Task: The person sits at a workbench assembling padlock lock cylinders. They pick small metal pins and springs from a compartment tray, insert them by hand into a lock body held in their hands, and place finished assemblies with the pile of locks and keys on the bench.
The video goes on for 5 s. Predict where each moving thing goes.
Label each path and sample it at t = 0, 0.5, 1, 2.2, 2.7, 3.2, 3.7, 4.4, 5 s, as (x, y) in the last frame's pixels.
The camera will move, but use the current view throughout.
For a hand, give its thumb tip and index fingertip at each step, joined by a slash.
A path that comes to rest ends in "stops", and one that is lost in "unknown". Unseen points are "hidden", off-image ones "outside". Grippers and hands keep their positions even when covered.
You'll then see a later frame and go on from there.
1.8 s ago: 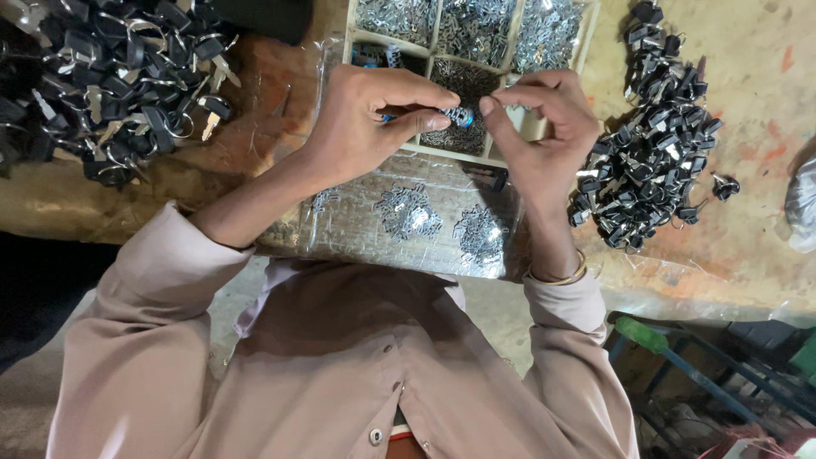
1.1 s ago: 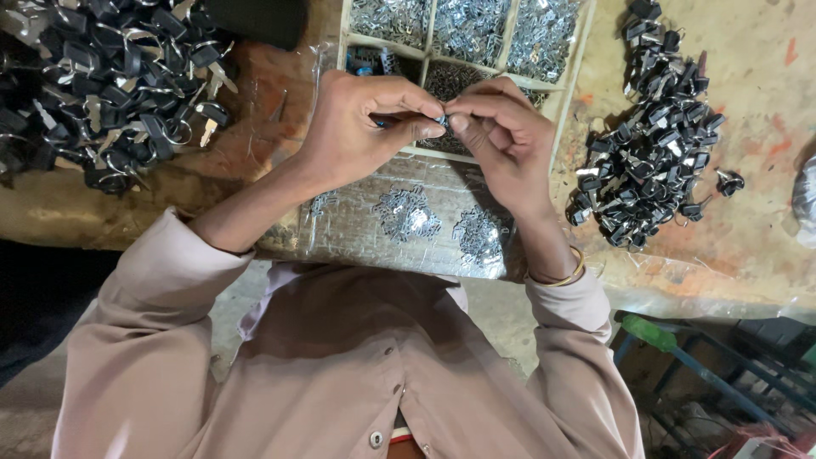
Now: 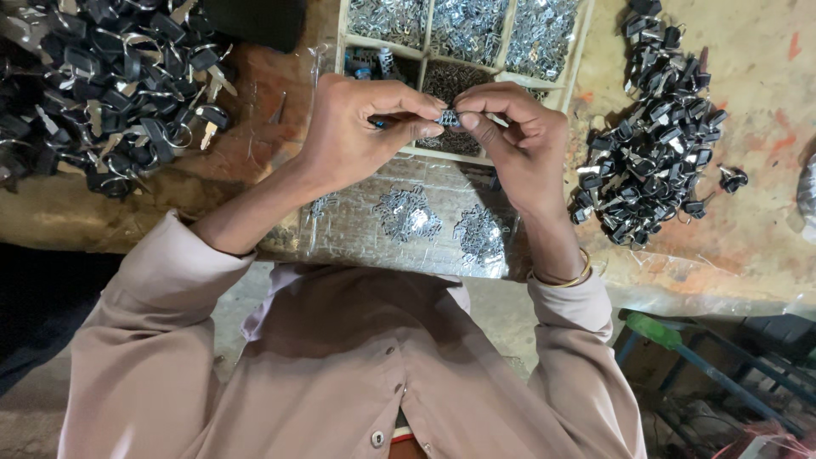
metal lock cylinder with blue end: (447, 119) (448, 107) (382, 235) (391, 255) (398, 257) (364, 250) (390, 252) (406, 258) (382, 258)
left hand: (434, 122)/(435, 108) (437, 111)/(438, 94) (364, 243)/(358, 228) (383, 268)/(377, 253) (390, 269)/(387, 253) (356, 264)/(349, 250) (382, 267)/(377, 252) (398, 272)/(393, 253) (375, 272)/(369, 256)
right hand: (465, 121)/(462, 105) (520, 163)/(533, 153) (485, 186)/(496, 177) (415, 265)/(416, 261) (414, 265)/(431, 248) (379, 238)/(371, 203) (421, 273)/(422, 267) (421, 264)/(432, 259) (406, 271)/(417, 251)

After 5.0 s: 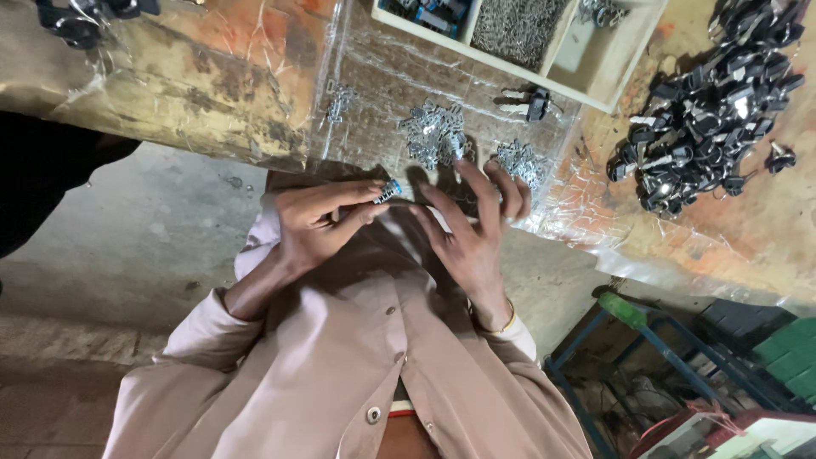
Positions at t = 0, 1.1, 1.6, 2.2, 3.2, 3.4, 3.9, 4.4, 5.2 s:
metal lock cylinder with blue end: (388, 193) (414, 196) (409, 198) (406, 196) (424, 205) (416, 203) (410, 193) (417, 194) (407, 193)
left hand: (378, 207)/(374, 187) (399, 209)/(401, 196) (395, 211)/(396, 191) (392, 211)/(393, 190) (404, 221)/(409, 210) (403, 218)/(402, 200) (399, 206)/(398, 185) (399, 209)/(403, 195) (393, 206)/(394, 186)
right hand: (413, 209)/(429, 188) (420, 214)/(431, 203) (452, 213)/(487, 186) (445, 223)/(457, 208) (426, 223)/(446, 213) (452, 221)/(473, 198) (425, 220)/(430, 211) (423, 214)/(431, 203) (436, 222)/(448, 213)

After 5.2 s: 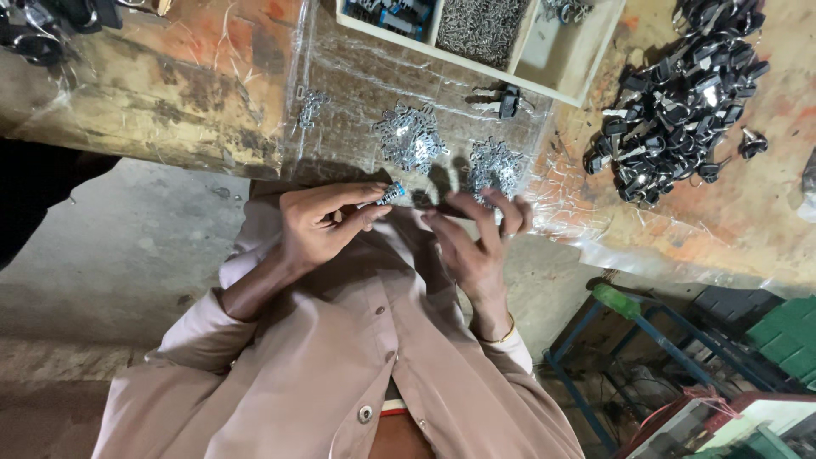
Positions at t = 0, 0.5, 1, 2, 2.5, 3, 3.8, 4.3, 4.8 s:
pair of black-headed keys on a ring: (504, 99) (504, 99) (504, 99) (535, 196) (426, 210) hidden hidden hidden hidden
pair of black-headed keys on a ring: hidden hidden hidden hidden hidden hidden (636, 145) (499, 126) (499, 104)
left hand: (377, 210)/(377, 189) (384, 206)/(382, 184) (384, 208)/(386, 194) (387, 196)/(391, 179) (395, 214)/(388, 191) (406, 200)/(400, 179) outside unknown
right hand: (421, 223)/(432, 213) (413, 208)/(422, 199) (402, 211)/(435, 177) (532, 190)/(546, 178) (420, 217)/(419, 200) unknown

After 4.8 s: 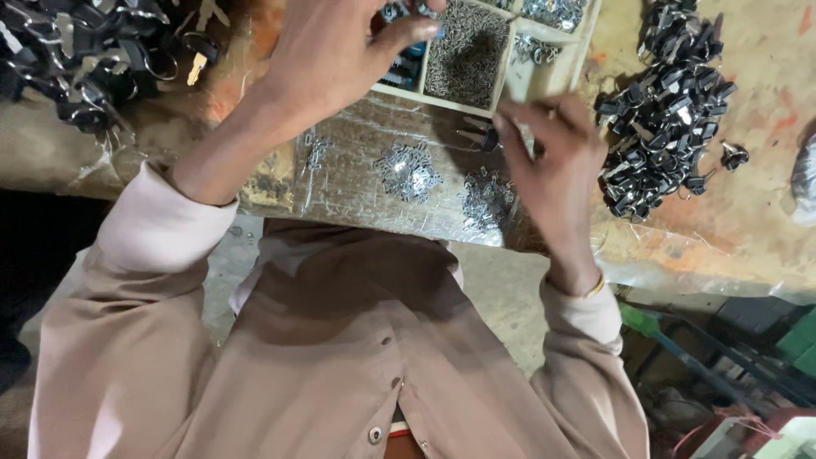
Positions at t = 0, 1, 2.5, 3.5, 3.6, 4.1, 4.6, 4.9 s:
right hand: (497, 118)/(506, 103) (485, 70)/(484, 59) (464, 76)/(466, 60) (481, 80)/(481, 54) (475, 83)/(480, 64) (475, 61)/(481, 53) (464, 74)/(460, 58) (475, 78)/(477, 59)

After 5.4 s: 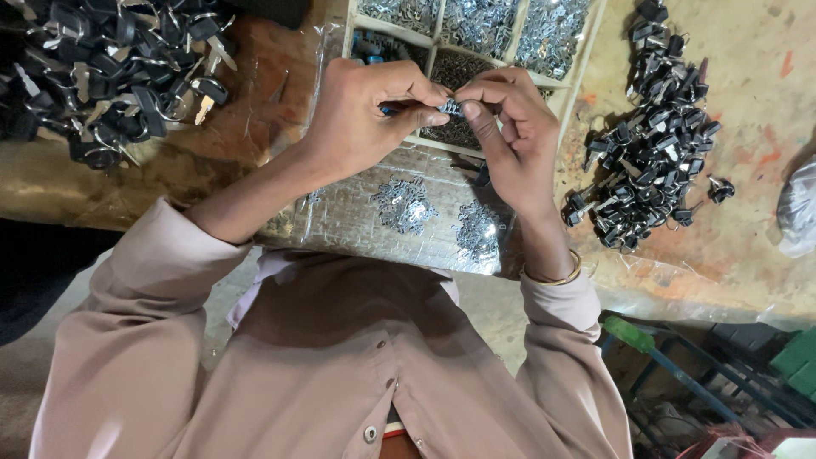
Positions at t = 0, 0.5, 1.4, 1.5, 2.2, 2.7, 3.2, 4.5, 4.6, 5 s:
metal lock cylinder with blue end: (450, 108) (454, 104) (451, 111) (448, 111) (449, 98) (378, 109) (326, 233) (389, 251) stops
left hand: (442, 113)/(437, 97) (442, 111)/(436, 97) (441, 114)/(435, 99) (441, 114)/(438, 98) (440, 103)/(436, 90) (359, 122)/(343, 103) (318, 244)/(313, 223) (380, 263)/(378, 246) stops
right hand: (465, 108)/(464, 94) (468, 108)/(470, 93) (464, 106)/(468, 97) (465, 110)/(465, 97) (493, 158)/(497, 149) (368, 237)/(385, 212) (373, 261)/(379, 235) (417, 262)/(427, 239) (414, 267)/(432, 242) (406, 277)/(410, 269)

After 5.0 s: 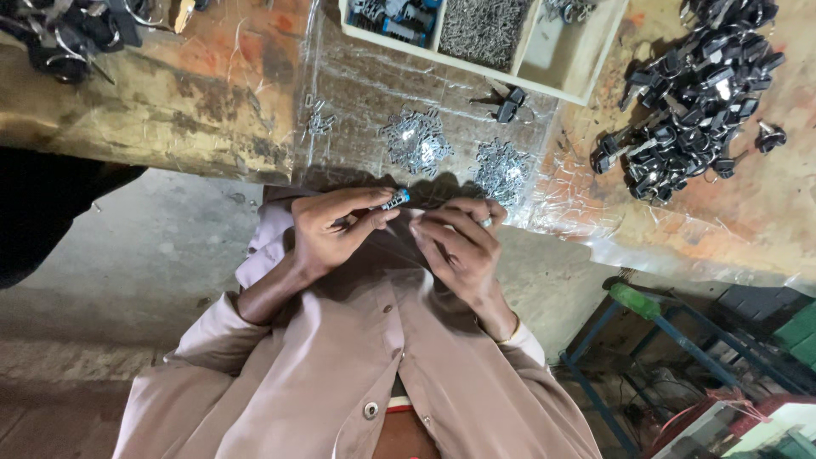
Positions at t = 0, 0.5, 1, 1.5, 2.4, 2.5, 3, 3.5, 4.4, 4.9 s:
right hand: (415, 228)/(420, 220) (409, 211)/(422, 201) (426, 217)/(436, 202) (424, 213)/(435, 201) (417, 219)/(418, 210) (411, 213)/(420, 200) (432, 214)/(444, 190) (449, 227)/(445, 218) (409, 211)/(419, 199) (425, 223)/(429, 215)

